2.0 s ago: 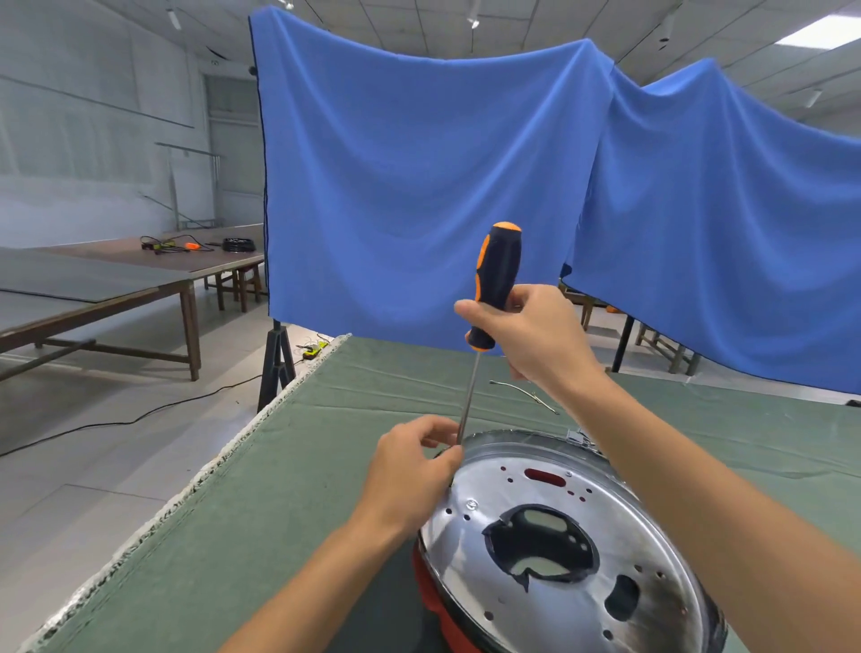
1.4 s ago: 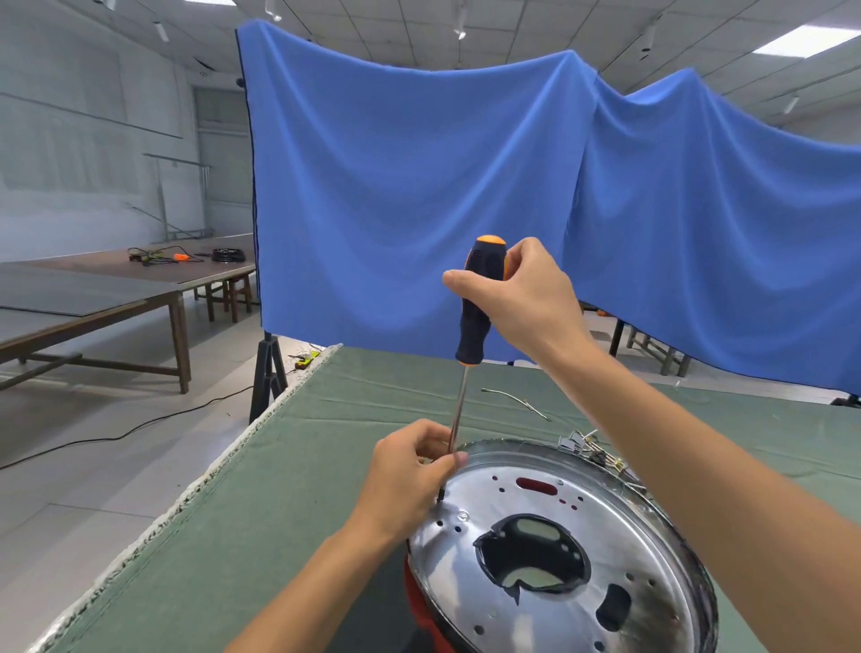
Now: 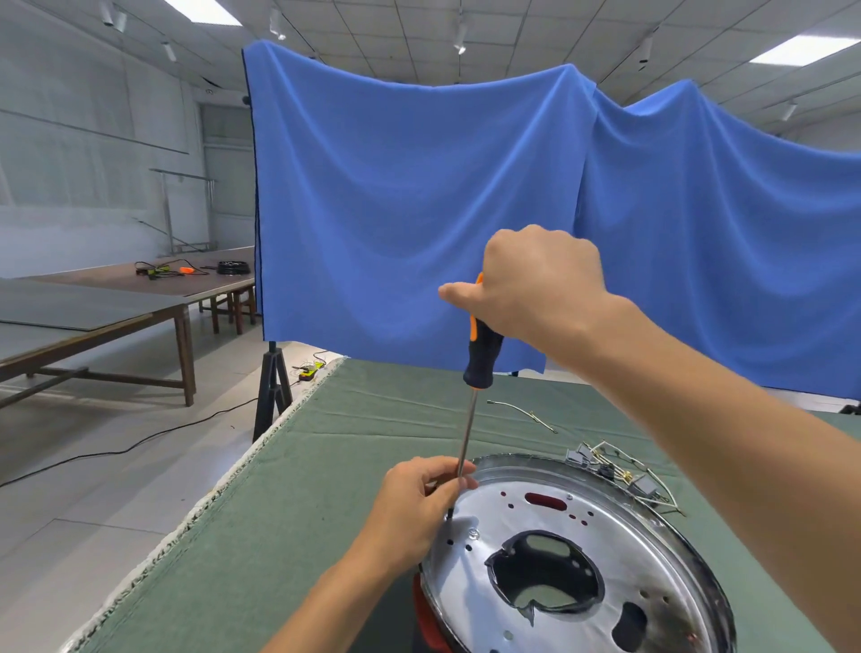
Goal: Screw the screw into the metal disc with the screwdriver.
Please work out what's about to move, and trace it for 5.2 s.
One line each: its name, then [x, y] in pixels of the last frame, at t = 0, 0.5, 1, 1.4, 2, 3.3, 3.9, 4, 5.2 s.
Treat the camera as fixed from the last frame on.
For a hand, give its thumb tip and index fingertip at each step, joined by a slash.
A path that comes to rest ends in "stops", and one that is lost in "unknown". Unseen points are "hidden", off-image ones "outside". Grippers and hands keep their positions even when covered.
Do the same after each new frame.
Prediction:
black and orange screwdriver: [479, 373] [469, 376] [485, 379] [483, 378] [484, 375] [477, 382] [523, 369] [517, 390] [585, 475]
metal disc with red base: [568, 576] [568, 576] [565, 574] [565, 573] [566, 575] [566, 581] [532, 536] [504, 496] [440, 443]
left hand: [461, 478]/[475, 469] [457, 478]/[471, 473] [423, 479]/[446, 464] [432, 478]/[450, 469] [431, 477]/[445, 466] [433, 480]/[437, 494] [399, 485]/[394, 499] [384, 476]/[382, 487] [423, 452]/[419, 476]
right hand: [456, 278]/[507, 287] [455, 319]/[464, 308] [472, 301]/[509, 302] [465, 307]/[501, 302] [474, 328]/[490, 314] [449, 322]/[486, 314] [536, 339]/[551, 333] [535, 380]/[547, 369] [566, 485]/[578, 506]

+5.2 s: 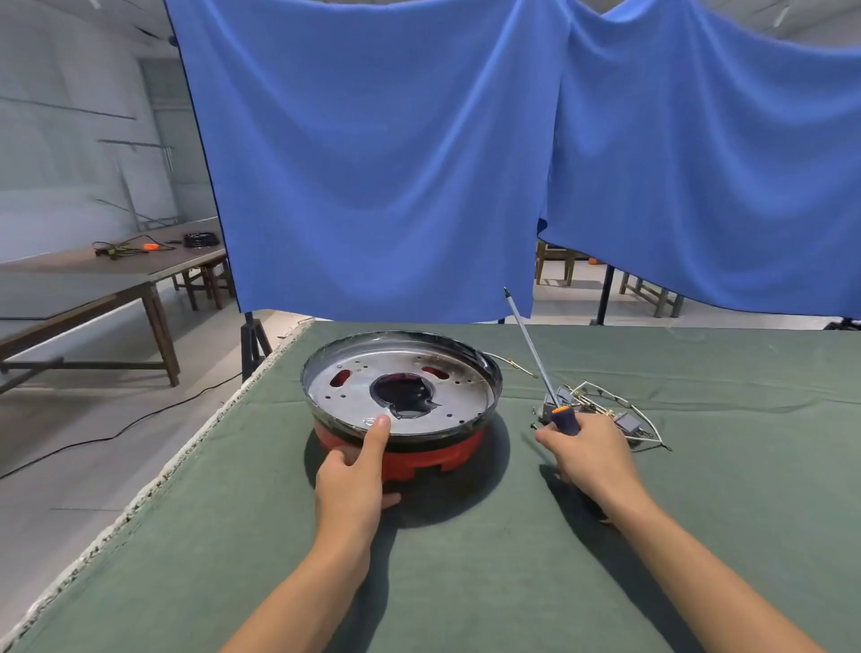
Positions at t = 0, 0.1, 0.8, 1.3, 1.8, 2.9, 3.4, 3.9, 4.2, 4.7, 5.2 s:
black and orange screwdriver: [564, 419] [554, 412] [532, 395] [551, 399] [551, 405] [506, 361] [505, 392] [512, 387] [526, 384] [521, 395] [484, 379]
metal disc with red base: [402, 401] [401, 402] [384, 401] [391, 401] [399, 404] [502, 635] [533, 635] [573, 586] [577, 578] [531, 597] [514, 604]
left hand: [382, 413]/[382, 439] [382, 412]/[381, 438] [380, 412]/[379, 445] [380, 411]/[379, 446] [379, 413]/[376, 445] [399, 435]/[412, 462] [393, 483]/[389, 505] [417, 428]/[439, 452] [415, 508]/[419, 519] [408, 447]/[421, 451] [413, 415]/[437, 454]
right hand: [544, 432]/[557, 453] [541, 429]/[546, 447] [535, 414]/[529, 415] [540, 421]/[548, 431] [539, 430]/[539, 436] [469, 396]/[474, 402] [468, 425]/[475, 431] [475, 420]/[483, 429] [487, 417]/[494, 424] [478, 432]/[498, 442] [431, 409]/[443, 414]

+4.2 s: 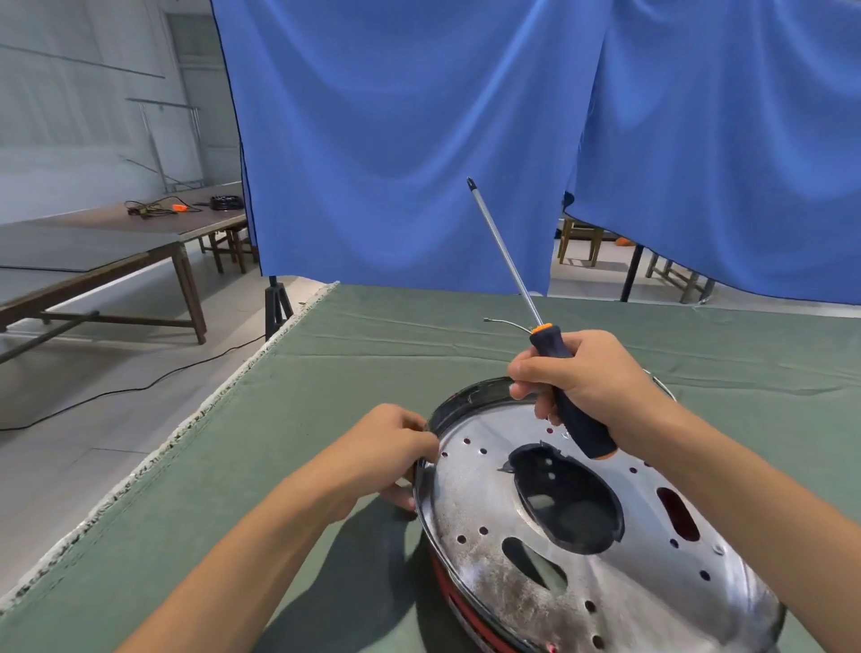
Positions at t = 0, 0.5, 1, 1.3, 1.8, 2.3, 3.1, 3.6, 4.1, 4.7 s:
black and orange screwdriver: [549, 341] [543, 350] [509, 331] [484, 336] [479, 342] [482, 387] [481, 398] [480, 397] [455, 324] [585, 296]
metal disc with red base: [585, 518] [542, 528] [527, 527] stops
small screw: hidden hidden hidden hidden hidden hidden hidden [303, 327] [264, 359] hidden
left hand: [434, 452]/[437, 463] [429, 395]/[442, 400] [437, 364]/[458, 402] [427, 353]/[457, 374] [416, 346]/[431, 360] [314, 353]/[326, 352] [313, 345]/[328, 346] [356, 339]/[373, 345] [328, 343]/[346, 339] [427, 337]/[444, 348]
right hand: [507, 371]/[515, 378] [499, 383]/[518, 392] [455, 358]/[467, 362] [431, 355]/[439, 362] [434, 345]/[448, 369] [445, 391]/[471, 386] [450, 409]/[481, 424] [448, 402]/[470, 432] [513, 334]/[496, 294] [552, 270]/[551, 308]

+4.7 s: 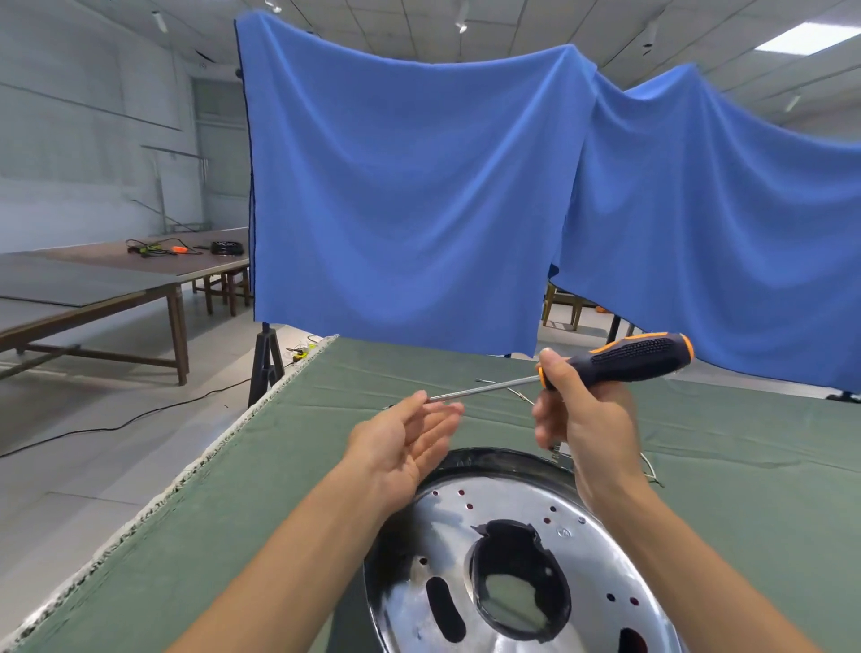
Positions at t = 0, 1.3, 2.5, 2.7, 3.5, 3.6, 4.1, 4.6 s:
black and orange screwdriver: [570, 373] [586, 345] [546, 357] [545, 358] [556, 358] [558, 360] [548, 359] [535, 369]
metal disc with red base: [523, 572] [496, 514] [478, 479] [476, 482] [469, 480] [469, 474] [451, 448] [463, 454]
small screw: hidden [396, 326] [368, 336] [365, 336] [371, 350] [375, 355] [359, 362] [362, 393]
left hand: [433, 398]/[449, 409] [399, 412]/[417, 418] [382, 428]/[405, 390] [377, 433]/[405, 391] [363, 413]/[377, 423] [358, 408]/[373, 415] [336, 392]/[352, 399] [350, 399]/[360, 406]
right hand: [544, 350]/[543, 381] [584, 317]/[574, 344] [545, 333]/[530, 357] [544, 334]/[532, 354] [551, 335]/[540, 356] [555, 338]/[541, 358] [544, 335]/[530, 360] [527, 345]/[522, 377]

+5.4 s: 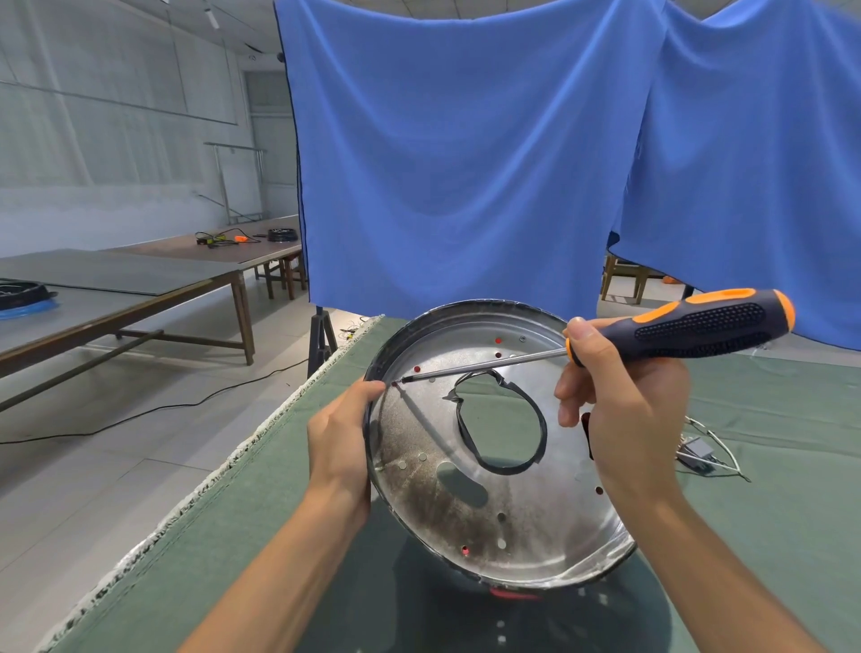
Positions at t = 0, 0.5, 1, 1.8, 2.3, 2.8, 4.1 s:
black and orange screwdriver: [584, 349] [580, 350] [580, 343] [478, 241] [456, 294] [480, 302] [449, 302]
metal disc with red base: [504, 443] [504, 449] [506, 455] [547, 488] [581, 542] [576, 550] [578, 535]
small screw: [397, 382] [396, 388] [399, 391] [419, 430] [446, 466] stops
left hand: [386, 385]/[395, 395] [386, 385]/[393, 395] [391, 389]/[392, 412] [426, 428]/[416, 444] [452, 461]/[441, 474] [448, 457]/[440, 479] [463, 421]/[476, 428]
right hand: [572, 323]/[568, 354] [569, 324]/[564, 358] [571, 314]/[565, 358] [421, 241]/[492, 275] [430, 258]/[434, 286] [444, 276]/[486, 262] [426, 234]/[437, 221]

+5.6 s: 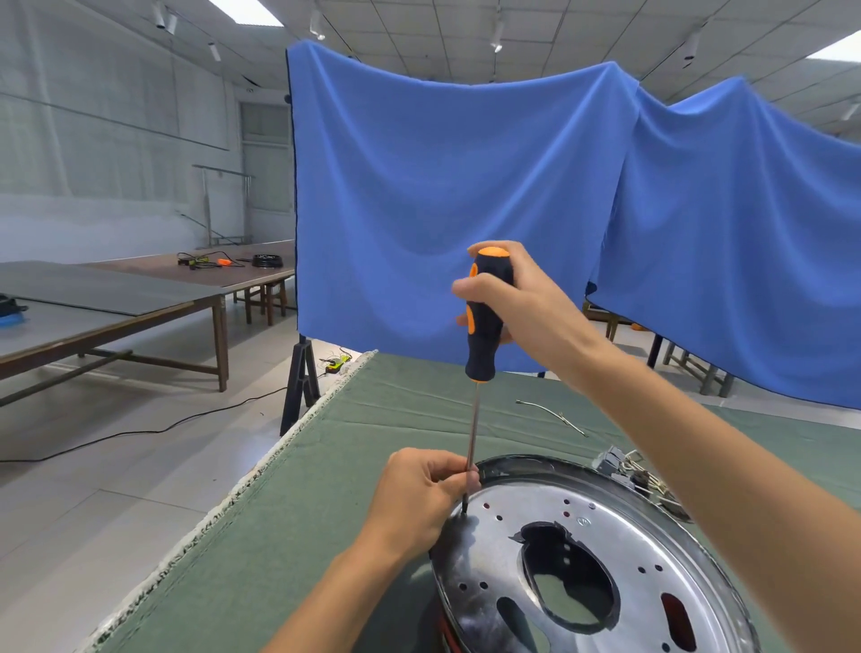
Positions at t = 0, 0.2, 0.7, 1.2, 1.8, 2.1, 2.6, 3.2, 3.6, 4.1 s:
black and orange screwdriver: [480, 366] [486, 368] [492, 373] [491, 366] [498, 367] [489, 366] [495, 371] stops
left hand: [475, 474]/[488, 481] [476, 476]/[485, 482] [472, 478]/[485, 481] [472, 473]/[485, 479] [472, 476]/[486, 482] [470, 477]/[483, 481] [470, 490]/[484, 471] [454, 495]/[479, 472] [445, 492]/[475, 472] [444, 491]/[470, 469]
right hand: [447, 283]/[461, 269] [444, 290]/[485, 298] [451, 296]/[500, 290] [466, 305]/[498, 286] [475, 290]/[518, 284] [471, 292]/[466, 282] [475, 309]/[498, 307] [475, 296]/[518, 295] [467, 307]/[513, 303] [476, 321]/[504, 309]

